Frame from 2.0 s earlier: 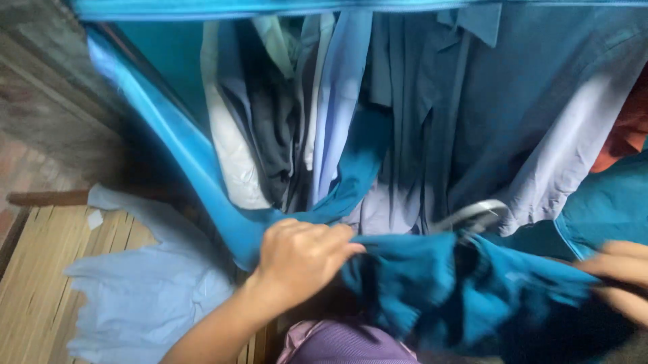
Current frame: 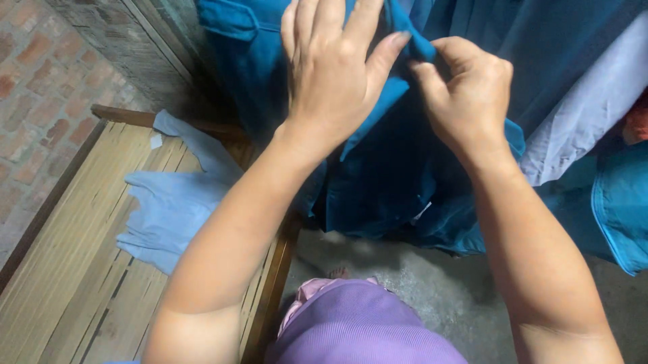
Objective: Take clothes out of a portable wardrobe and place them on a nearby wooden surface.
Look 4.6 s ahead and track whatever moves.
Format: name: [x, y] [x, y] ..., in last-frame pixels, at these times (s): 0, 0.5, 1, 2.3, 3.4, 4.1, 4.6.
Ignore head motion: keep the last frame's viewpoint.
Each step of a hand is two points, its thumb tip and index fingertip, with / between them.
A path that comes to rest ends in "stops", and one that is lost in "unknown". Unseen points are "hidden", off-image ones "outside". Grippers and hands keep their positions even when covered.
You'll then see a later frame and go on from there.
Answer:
teal shirt on a hanger: [385, 152] [315, 175] [252, 196] [63, 177] [178, 230] [185, 228] [206, 237]
pale blue long-sleeved shirt: [177, 207] [177, 207] [177, 207] [177, 207] [177, 207] [186, 170] [191, 150]
right hand: [418, 63]/[421, 56] [363, 146]/[373, 87] [274, 174]/[283, 172] [318, 246]/[321, 243] [271, 242]/[271, 244] [283, 242]/[283, 246] [305, 267]/[311, 264]

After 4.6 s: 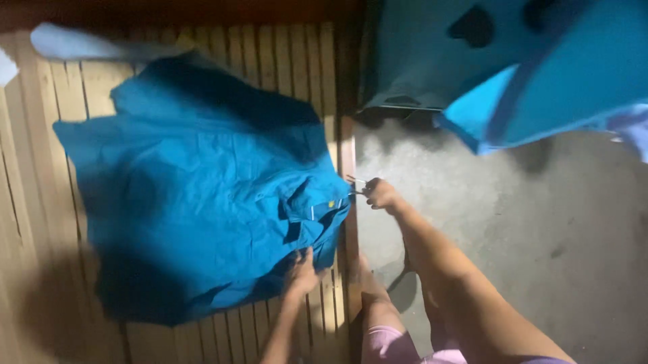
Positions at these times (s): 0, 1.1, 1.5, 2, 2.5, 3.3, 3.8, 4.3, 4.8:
teal shirt on a hanger: [208, 197] outside stops
pale blue long-sleeved shirt: [101, 45] [117, 77] stops

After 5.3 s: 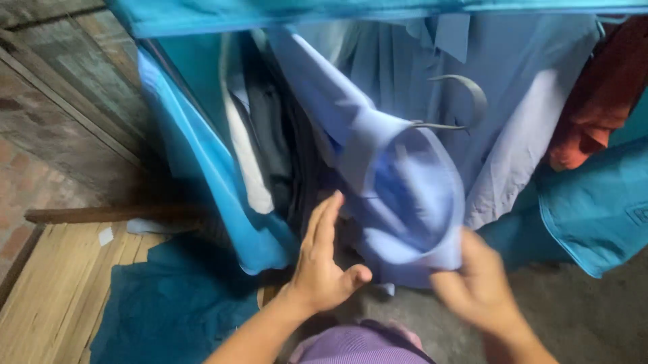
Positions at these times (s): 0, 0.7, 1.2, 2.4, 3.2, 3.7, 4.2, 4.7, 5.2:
periwinkle shirt on a white hanger: [390, 187] [292, 185] [201, 222] [215, 302] [196, 293] [194, 310] [179, 324] [55, 348] hidden
left hand: [370, 266]/[335, 195] [267, 236]/[257, 190] [119, 318]/[114, 283] outside/[166, 318] [177, 306]/[170, 269] [234, 290]/[233, 265] [190, 320]/[180, 302] outside unknown
right hand: [437, 267]/[429, 237] [318, 281]/[312, 256] [343, 241]/[336, 215] [260, 318]/[251, 281] [238, 284]/[242, 269] [154, 255]/[162, 230] [119, 237]/[112, 223] [161, 281]/[150, 260] [237, 301]/[238, 281]

